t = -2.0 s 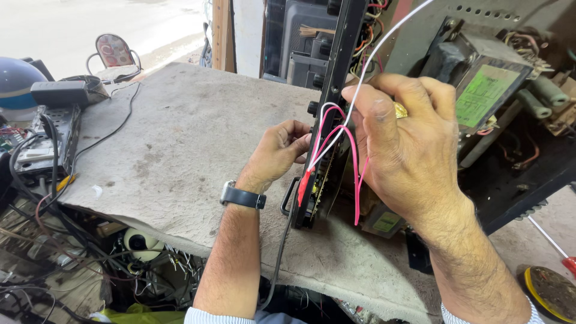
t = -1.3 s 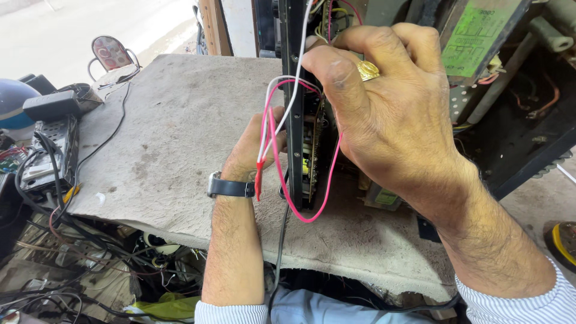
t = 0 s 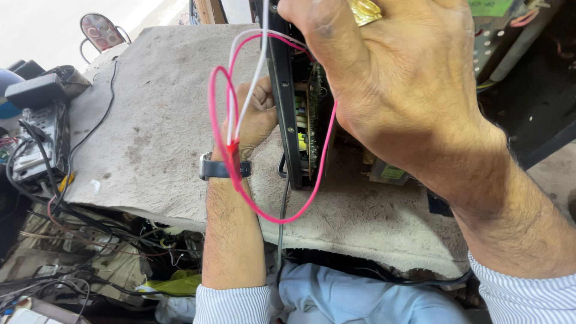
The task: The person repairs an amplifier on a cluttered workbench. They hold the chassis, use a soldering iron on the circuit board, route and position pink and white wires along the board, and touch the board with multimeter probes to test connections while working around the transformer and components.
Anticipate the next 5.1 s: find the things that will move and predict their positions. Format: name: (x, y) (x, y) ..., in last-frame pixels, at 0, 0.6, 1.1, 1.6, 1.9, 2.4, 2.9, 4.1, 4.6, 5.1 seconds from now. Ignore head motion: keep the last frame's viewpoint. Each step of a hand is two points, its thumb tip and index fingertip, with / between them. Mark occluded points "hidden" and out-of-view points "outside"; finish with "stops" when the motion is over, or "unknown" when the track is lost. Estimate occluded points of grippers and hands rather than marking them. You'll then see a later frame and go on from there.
pink and white wires with red tape: (225, 153) (417, 26) (341, 70) (267, 111) (280, 108) (300, 102) (310, 99) (303, 91) (255, 121) (179, 111)
left hand: (293, 108)/(295, 91) (298, 89)/(303, 91) (295, 93)/(303, 94) (291, 97)/(299, 82) (295, 97)/(302, 96) (299, 98)/(301, 86) (299, 98)/(307, 93) (302, 100)/(307, 87) (287, 109)/(300, 78) (291, 104)/(293, 103)
right hand: (334, 47)/(314, 27) (356, 44)/(333, 25) (334, 34)/outside (318, 51)/outside (317, 52)/outside (316, 52)/outside (323, 49)/(289, 1) (328, 46)/outside (319, 51)/outside (300, 55)/(292, 11)

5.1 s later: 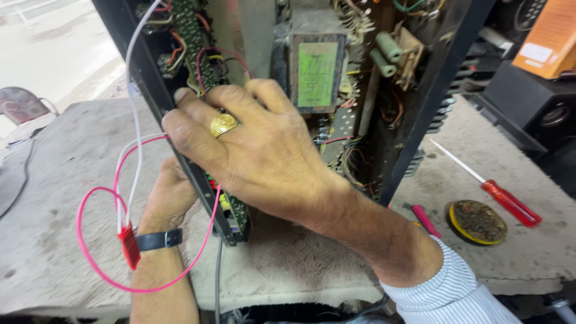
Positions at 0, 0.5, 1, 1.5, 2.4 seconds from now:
pink and white wires with red tape: (99, 191) (105, 191) (128, 192) (108, 183) (218, 186)
left hand: (216, 168)/(219, 167) (218, 169)/(220, 163) (219, 167)/(221, 164) (218, 168)/(219, 164) (220, 166)/(223, 153)
right hand: (192, 145)/(175, 119) (194, 148)/(175, 122) (201, 150)/(176, 118) (196, 147)/(176, 121) (217, 299)/(235, 257)

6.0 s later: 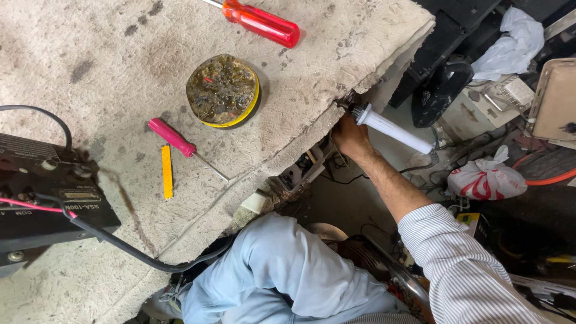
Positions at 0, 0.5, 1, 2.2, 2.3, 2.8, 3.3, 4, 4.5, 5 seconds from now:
thin silver solder wire: hidden (384, 140) hidden hidden outside hidden hidden hidden outside outside
right hand: (333, 125)/(336, 125) (341, 140)/(346, 127) outside outside outside outside outside outside outside outside

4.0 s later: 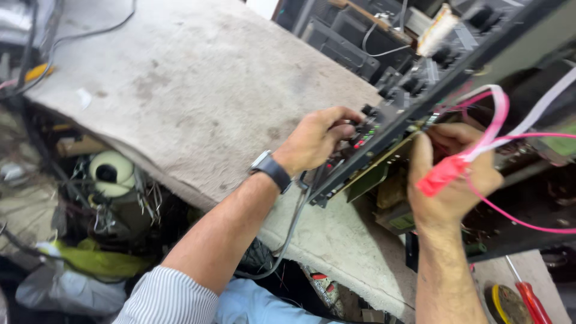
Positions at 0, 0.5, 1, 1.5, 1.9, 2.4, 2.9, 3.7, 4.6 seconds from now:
pink and white wires with red tape: (495, 142) (420, 134) (408, 132) (408, 129) (408, 128) (405, 129) (401, 126) (402, 125) (397, 122)
left hand: (352, 129)/(360, 120) (347, 122)/(350, 129) (346, 121)/(348, 129) (346, 120)/(346, 130) (346, 121)/(347, 128) (346, 122)/(347, 125) (348, 127)/(346, 127) (347, 129)/(349, 124) (356, 129)/(353, 123)
right hand: (425, 133)/(443, 132) (414, 134)/(433, 128) (413, 132)/(430, 128) (412, 131)/(429, 127) (412, 131)/(429, 129) (409, 131)/(428, 129) stops

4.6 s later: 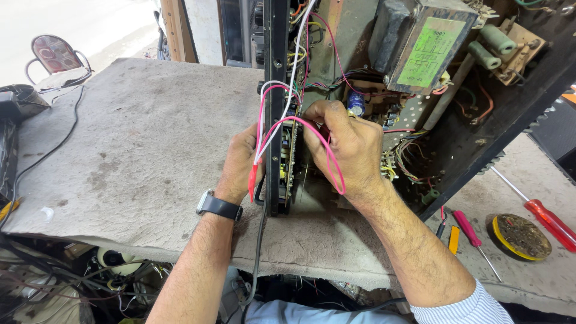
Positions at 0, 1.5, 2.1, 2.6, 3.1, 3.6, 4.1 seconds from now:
pink and white wires with red tape: (290, 119) (318, 98) (374, 106) (384, 108) (368, 109) (362, 111) (337, 116)
right hand: (305, 122)/(315, 112) (308, 119)/(316, 113) (311, 120)/(330, 113) (322, 120)/(335, 109) (319, 120)/(326, 113) (321, 121)/(324, 115) (314, 121)/(322, 117)

